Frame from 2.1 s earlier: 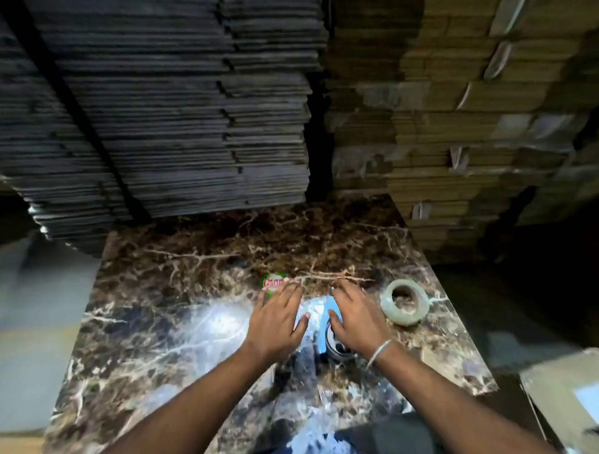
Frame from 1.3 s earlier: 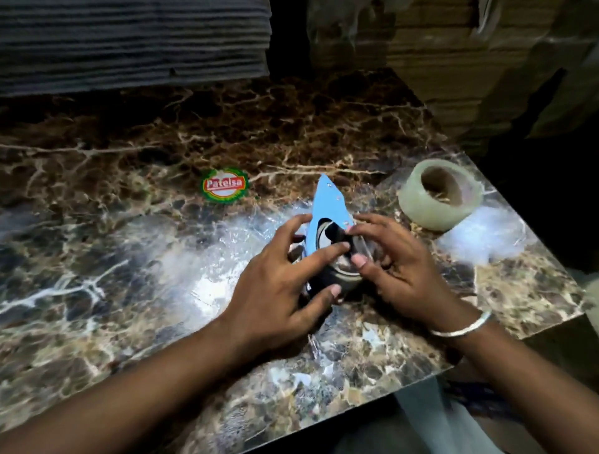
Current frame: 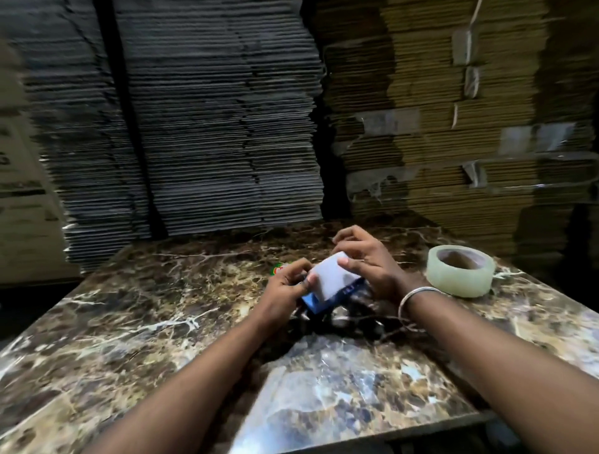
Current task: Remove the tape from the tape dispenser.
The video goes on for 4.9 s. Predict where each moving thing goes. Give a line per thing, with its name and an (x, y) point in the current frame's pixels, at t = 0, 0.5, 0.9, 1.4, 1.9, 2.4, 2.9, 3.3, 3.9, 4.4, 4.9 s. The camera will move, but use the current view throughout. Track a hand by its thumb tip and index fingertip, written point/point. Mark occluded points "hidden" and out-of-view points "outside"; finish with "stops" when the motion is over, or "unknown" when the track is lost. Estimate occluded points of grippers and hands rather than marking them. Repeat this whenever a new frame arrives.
blue tape dispenser: (328, 299) (307, 291) (307, 290) (300, 297) (300, 297) (307, 291) (312, 290) (307, 292) (291, 299) (293, 298) (292, 293)
used-up whitish tape roll: (334, 275) (304, 263) (301, 262) (296, 269) (293, 268) (310, 256) (318, 255) (313, 255) (288, 261) (294, 261) (318, 259)
left hand: (324, 278)/(319, 286) (285, 261)/(290, 271) (285, 279)/(293, 261) (296, 303)/(287, 261) (292, 306)/(286, 263) (298, 307)/(287, 271) (301, 305)/(288, 269) (297, 283)/(287, 274) (278, 263)/(289, 254) (288, 262)/(288, 255) (297, 274)/(291, 255)
right hand: (336, 259)/(329, 262) (300, 249)/(307, 250) (307, 242)/(303, 246) (309, 273)/(297, 240) (303, 269)/(301, 244) (324, 253)/(337, 254) (335, 255)/(336, 257) (316, 249)/(323, 253) (303, 261)/(303, 254) (295, 273)/(301, 239) (323, 263)/(316, 244)

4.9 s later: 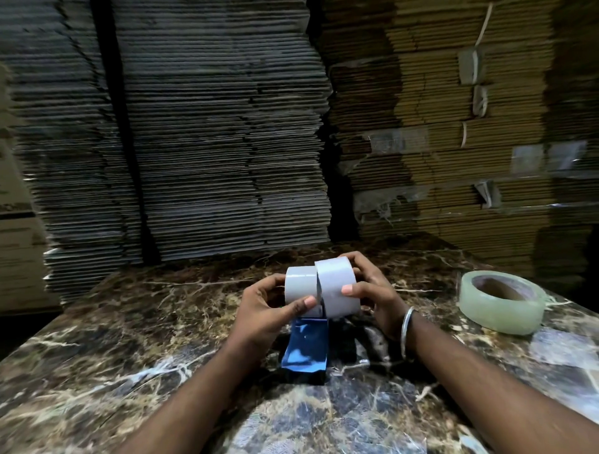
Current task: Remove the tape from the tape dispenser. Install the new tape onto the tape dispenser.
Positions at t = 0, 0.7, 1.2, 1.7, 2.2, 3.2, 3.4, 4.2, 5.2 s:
used-up whitish tape roll: (338, 287) (354, 277) stops
left hand: (314, 306)/(305, 282) (319, 344)/(302, 290) (325, 340)/(304, 297) (342, 358)/(303, 315) (288, 353)/(293, 308) (279, 353)/(286, 285) (298, 319)/(299, 273) (310, 279)/(312, 258) (393, 297)/(404, 297)
right hand: (344, 293)/(333, 270) (343, 287)/(369, 261) (338, 283)/(364, 265) (335, 303)/(323, 298) (337, 323)/(326, 300) (324, 347)/(320, 308) (324, 347)/(318, 307) (320, 350)/(315, 309) (422, 257)/(422, 261)

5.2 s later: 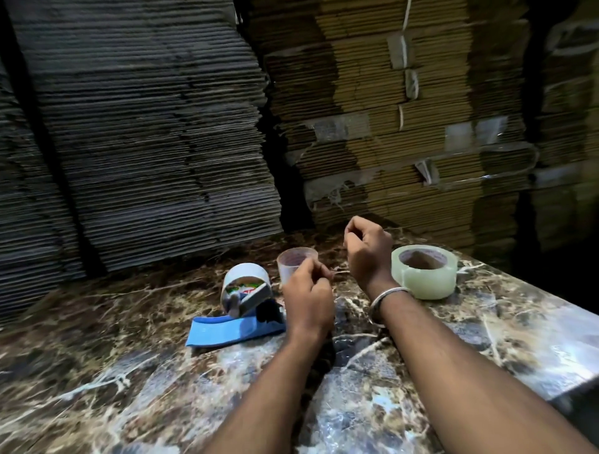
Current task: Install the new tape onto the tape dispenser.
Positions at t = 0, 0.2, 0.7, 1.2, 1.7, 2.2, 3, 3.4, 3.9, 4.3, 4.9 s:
full clear tape roll: (424, 271) (424, 271) (424, 271) (421, 271) (354, 271) (331, 284) (334, 286) (340, 285) (338, 286) (339, 286) (333, 286)
left hand: (322, 281)/(331, 279) (325, 287)/(334, 283) (328, 287)/(336, 287) (329, 290)/(338, 288) (338, 271)/(347, 276) (333, 268)/(337, 263) (337, 272)/(341, 262) (346, 275)/(346, 264) (341, 268)/(345, 268) (343, 264)/(343, 263) (338, 263)/(341, 265)
right hand: (348, 240)/(349, 244) (339, 242)/(344, 248) (379, 256)/(386, 246) (407, 288)/(418, 267) (345, 278)/(355, 289) (360, 258)/(359, 283) (326, 244)/(334, 251) (335, 242)/(338, 241) (334, 239)/(335, 240) (335, 233)/(337, 232) (332, 220)/(337, 224)

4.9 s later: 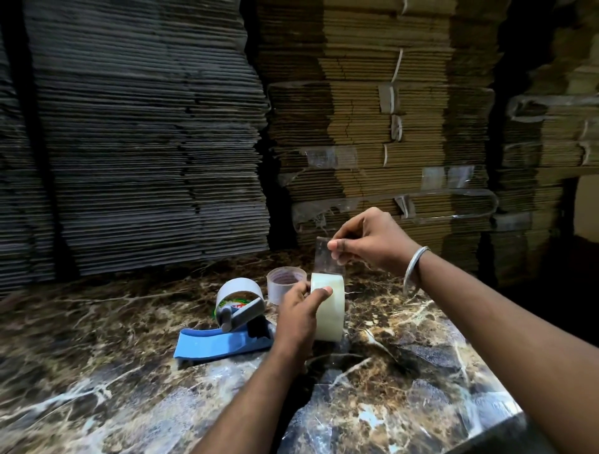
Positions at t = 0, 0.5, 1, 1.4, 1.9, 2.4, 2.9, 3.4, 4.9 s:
blue tape dispenser: (231, 336) (231, 336) (231, 336) (231, 336) (231, 336) (231, 336) (231, 336) (231, 336) (243, 333)
full clear tape roll: (328, 307) (327, 309) (332, 313) (334, 311) (319, 306) (320, 307) (313, 307) (309, 303) (294, 276)
left hand: (333, 285)/(333, 288) (325, 289)/(334, 289) (324, 274)/(333, 295) (320, 278)/(332, 298) (309, 286)/(322, 291) (304, 277)/(322, 293) (295, 276)/(311, 295) (290, 274)/(307, 278) (253, 279)/(256, 285)
right hand: (329, 245)/(333, 249) (326, 257)/(331, 260) (335, 261)/(335, 263) (362, 243)/(356, 254) (314, 283)/(311, 279) (317, 282)/(311, 279) (321, 281)/(311, 273) (305, 299)/(304, 275) (306, 259)/(291, 263)

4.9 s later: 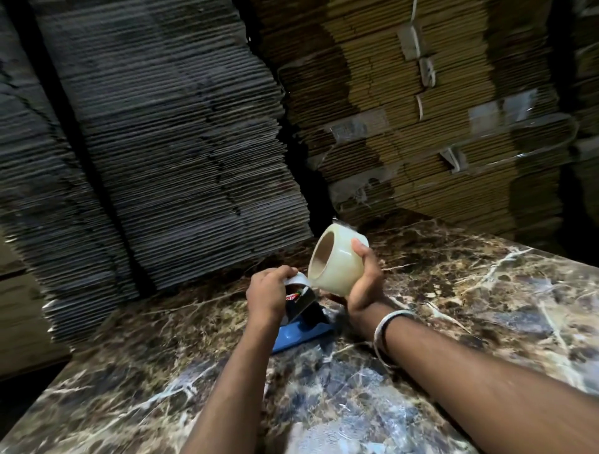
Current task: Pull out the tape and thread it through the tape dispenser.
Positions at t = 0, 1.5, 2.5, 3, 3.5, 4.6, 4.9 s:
blue tape dispenser: (299, 323) (292, 324) (287, 342) (288, 316) (279, 342) (291, 348) (291, 347)
full clear tape roll: (338, 260) (319, 285) (286, 298) (282, 302) stops
left hand: (298, 270)/(303, 275) (259, 282)/(274, 281) (257, 291)/(277, 278) (263, 297)/(280, 296) (255, 276)/(258, 285) (250, 289)/(265, 286) (259, 276)/(271, 283)
right hand: (347, 240)/(333, 247) (316, 272)/(314, 257) (253, 310)/(312, 257) (262, 341)/(298, 263) (269, 317)/(299, 278) (299, 294)/(309, 286) (306, 303)/(317, 294)

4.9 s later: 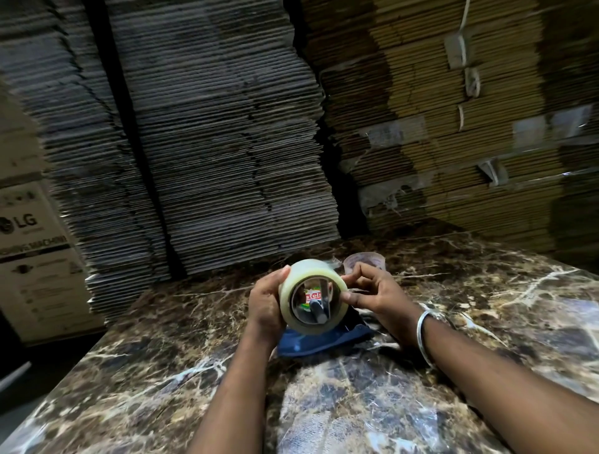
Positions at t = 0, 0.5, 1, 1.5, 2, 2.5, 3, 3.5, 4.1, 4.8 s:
left hand: (294, 267)/(303, 276) (286, 279)/(295, 272) (290, 263)/(309, 276) (281, 277)/(297, 277) (280, 274)/(299, 275) (276, 281)/(292, 271) (283, 280)/(292, 281) (281, 280)/(295, 280) (288, 267)/(307, 272) (293, 268)/(311, 272)
right hand: (338, 299)/(349, 290) (339, 306)/(345, 298) (364, 309)/(338, 306) (346, 267)/(345, 300) (338, 288)/(335, 292) (334, 285)/(333, 287) (343, 275)/(342, 280) (357, 264)/(360, 264) (353, 286)/(352, 290) (357, 308)/(355, 309)

